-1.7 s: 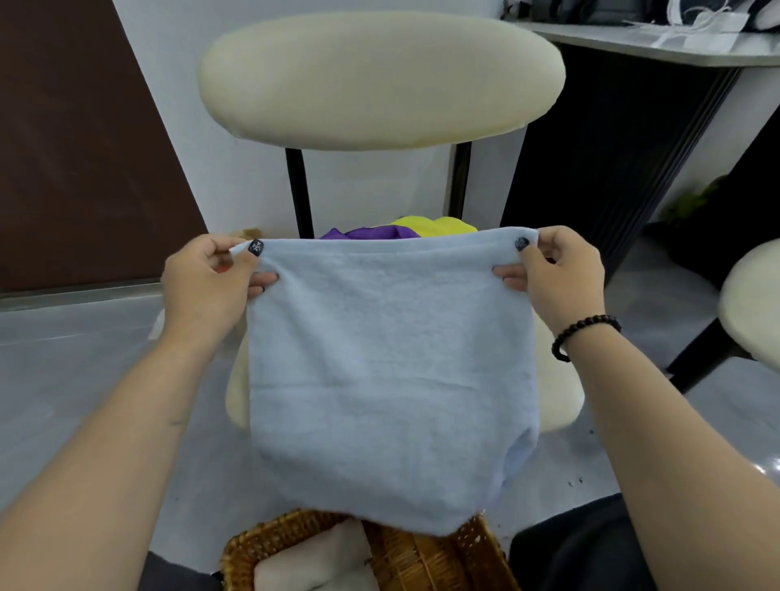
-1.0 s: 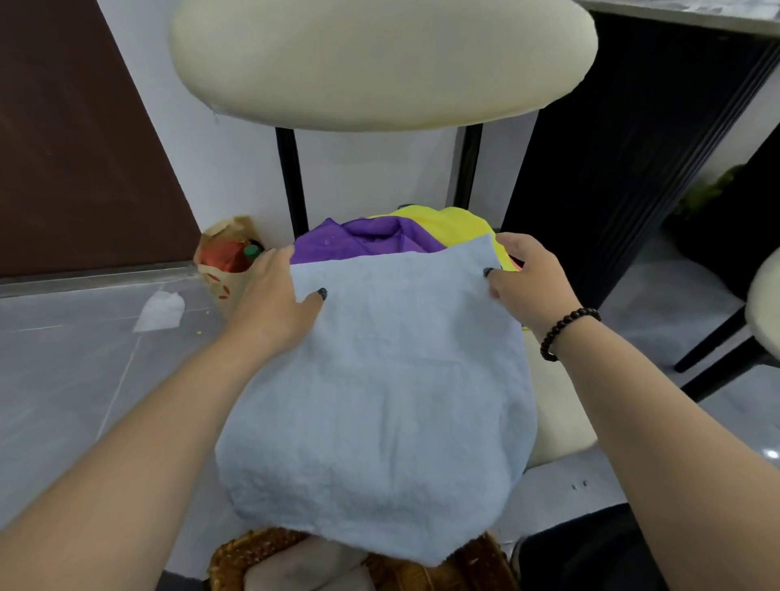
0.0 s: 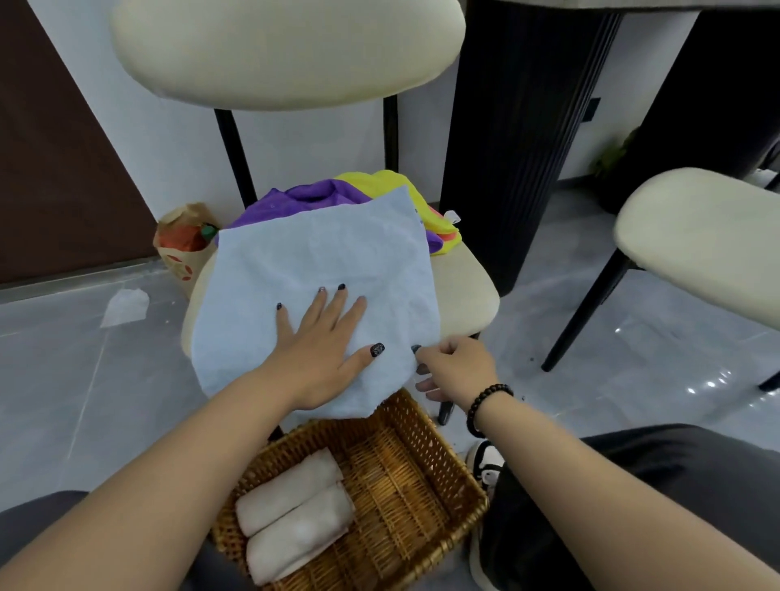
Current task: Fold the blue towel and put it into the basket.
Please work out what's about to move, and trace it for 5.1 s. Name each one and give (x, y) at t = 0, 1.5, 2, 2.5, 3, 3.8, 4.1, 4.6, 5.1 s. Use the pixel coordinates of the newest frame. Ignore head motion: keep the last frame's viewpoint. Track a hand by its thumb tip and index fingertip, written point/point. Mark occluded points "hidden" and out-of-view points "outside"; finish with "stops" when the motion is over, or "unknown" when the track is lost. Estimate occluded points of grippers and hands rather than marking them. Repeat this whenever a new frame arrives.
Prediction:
light blue towel: (319, 302) (319, 306) (328, 310) (325, 302) (327, 304) (318, 304) (326, 300) (328, 301) (332, 313)
left hand: (375, 344)/(360, 294) (369, 336)/(362, 292) (373, 338)/(361, 292) (365, 332)/(352, 286) (312, 311)/(300, 274) (275, 289)/(267, 252) (301, 278)/(291, 243) (301, 237)/(297, 206) (255, 246)/(237, 230)
right hand: (414, 347)/(423, 362) (407, 335)/(395, 343) (429, 337)/(457, 373) (471, 341)/(471, 326) (378, 305)/(373, 271) (358, 268)/(341, 233) (317, 273)/(323, 235) (335, 232)/(318, 210) (376, 229)/(393, 208)

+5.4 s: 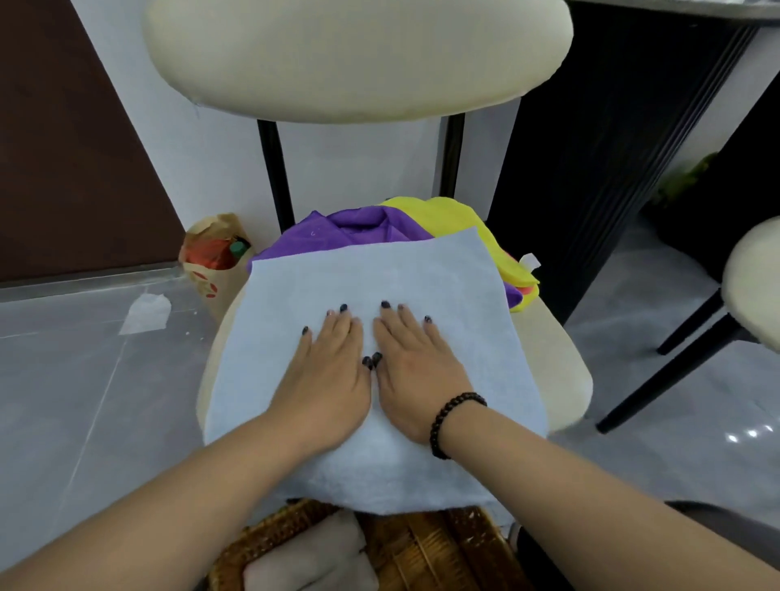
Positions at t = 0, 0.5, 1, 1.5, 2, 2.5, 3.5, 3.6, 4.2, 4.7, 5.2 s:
light blue towel: (375, 359) (377, 376) (376, 385) (377, 394) (389, 401) (376, 413) (391, 445) (385, 473) (369, 503) (361, 364) (361, 349)
left hand: (362, 342)/(352, 297) (326, 407)/(312, 350) (329, 460)/(248, 474) (327, 506)/(331, 467) (247, 519)/(256, 490) (237, 519)/(253, 481) (114, 529)/(130, 506) outside/(129, 524) outside/(118, 576) (183, 329)/(206, 342) (211, 306)/(227, 322)
right hand: (375, 346)/(373, 302) (426, 389)/(428, 339) (423, 496)/(452, 439) (380, 509)/(380, 469) (535, 482)/(523, 460) (525, 495)/(500, 462) (672, 484)/(629, 452) (714, 587)/(627, 456) outside/(660, 460) (492, 266)/(503, 297) (453, 251)/(458, 271)

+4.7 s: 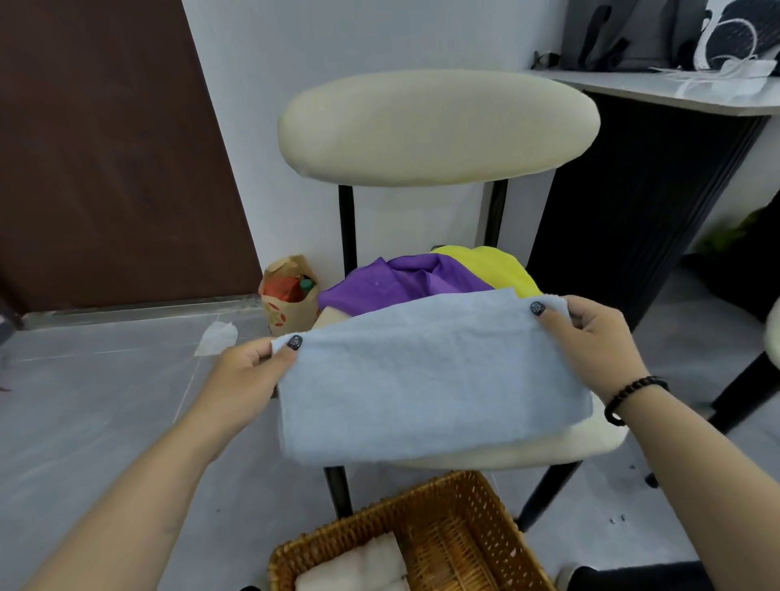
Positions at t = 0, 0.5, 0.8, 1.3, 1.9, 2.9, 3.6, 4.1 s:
light blue towel: (427, 378) (420, 370) (418, 362) (425, 370) (430, 369) (418, 360) (422, 364) (421, 377)
left hand: (297, 341)/(310, 353) (304, 327)/(315, 342) (301, 312)/(304, 329) (346, 313)/(358, 309) (368, 310)/(371, 311) (366, 327)/(352, 296) (352, 326)/(338, 315) (360, 353)/(336, 352)
right hand: (535, 305)/(543, 331) (499, 293)/(504, 309) (500, 281)/(508, 297) (480, 298)/(468, 283) (493, 294)/(487, 291) (453, 333)/(456, 294) (506, 315)/(527, 297) (511, 360)/(531, 360)

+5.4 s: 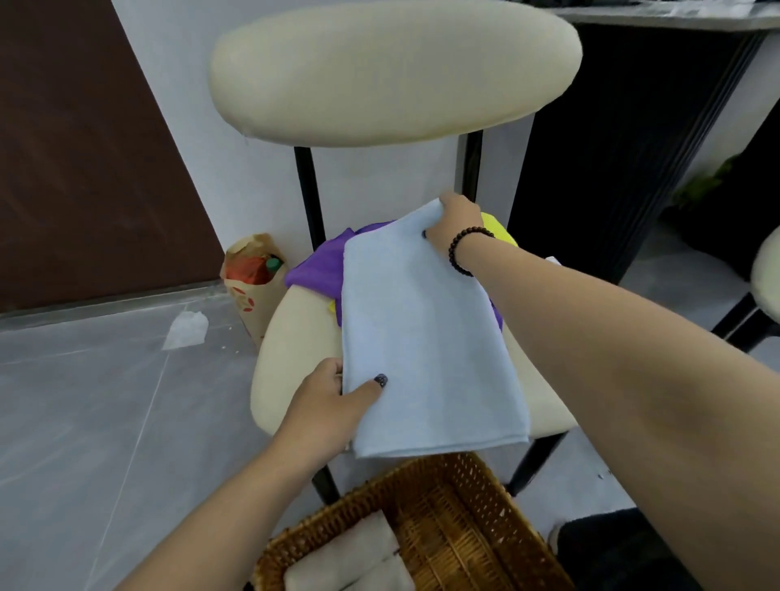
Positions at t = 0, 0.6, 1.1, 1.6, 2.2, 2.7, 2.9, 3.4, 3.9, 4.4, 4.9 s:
left hand: (383, 370)/(367, 368) (379, 402)/(354, 340) (369, 412)/(356, 345) (387, 498)/(392, 462) (370, 422)/(383, 394) (375, 396)/(383, 403) (376, 384)/(378, 384) (371, 419)/(392, 399) (379, 424)/(391, 404) (373, 415)/(362, 423) (383, 392)/(354, 421)
right hand: (433, 229)/(430, 223) (491, 387)/(515, 363) (497, 395)/(513, 379) (495, 453)/(466, 395) (476, 418)/(467, 395) (496, 395)/(491, 407) (493, 379)/(483, 370) (506, 409)/(497, 408) (496, 423)/(497, 409) (491, 403)/(493, 406) (470, 381)/(493, 391)

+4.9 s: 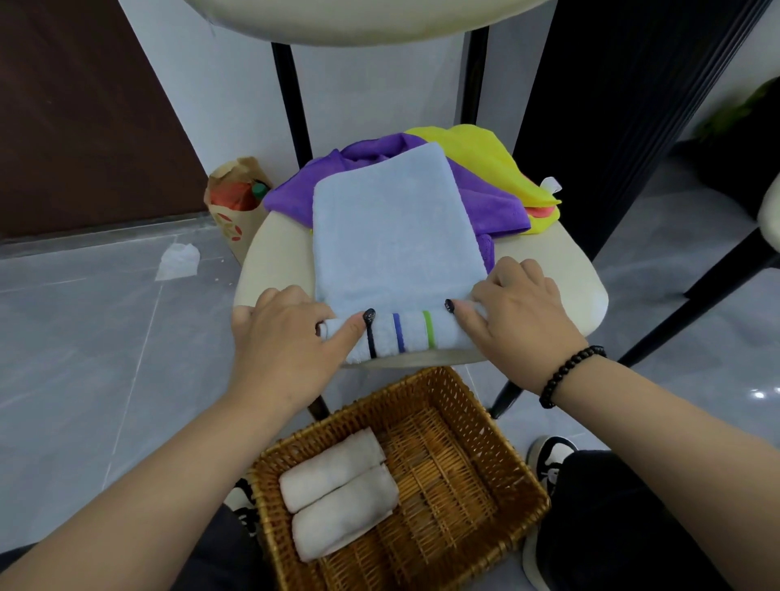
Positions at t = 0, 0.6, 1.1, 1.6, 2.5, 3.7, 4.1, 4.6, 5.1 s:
light blue towel: (395, 258) (394, 254) (397, 252) (393, 254) (391, 267) (388, 279) (385, 274) (386, 278) (388, 299)
left hand: (363, 306)/(334, 335) (365, 362)/(372, 331) (365, 347)/(365, 326) (357, 318)/(360, 308) (355, 347)/(371, 321) (368, 318)/(364, 294) (378, 333)/(363, 308) (361, 359)/(354, 295) (370, 342)/(373, 287)
right hand: (452, 297)/(476, 310) (455, 306)/(468, 320) (474, 350)/(468, 320) (459, 311)/(451, 308) (455, 328)/(447, 315) (419, 274)/(452, 308) (437, 301)/(421, 288) (428, 314)/(413, 298) (428, 357)/(415, 302)

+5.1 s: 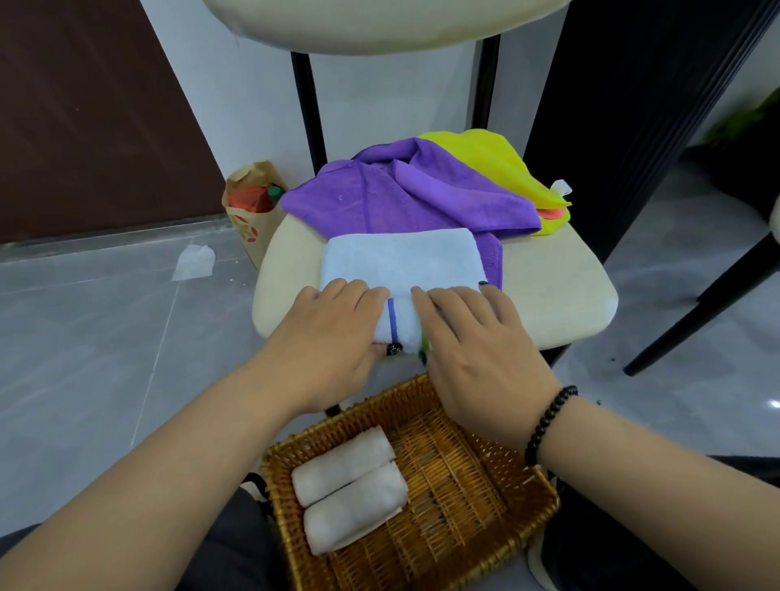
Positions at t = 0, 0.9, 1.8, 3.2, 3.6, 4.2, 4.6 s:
light blue towel: (402, 295) (401, 296) (400, 314) (353, 249) (322, 264) (383, 357) (381, 426)
left hand: (385, 336)/(388, 284) (398, 327)/(388, 293) (382, 359)/(364, 316) (396, 281)/(402, 275) (358, 265)/(366, 251) (390, 382)/(410, 369) (403, 470)/(410, 416)
right hand: (441, 351)/(428, 298) (442, 340)/(433, 299) (425, 326)/(425, 301) (364, 298)/(386, 270) (383, 314)/(366, 265) (403, 245)/(392, 260) (434, 379)/(408, 356)

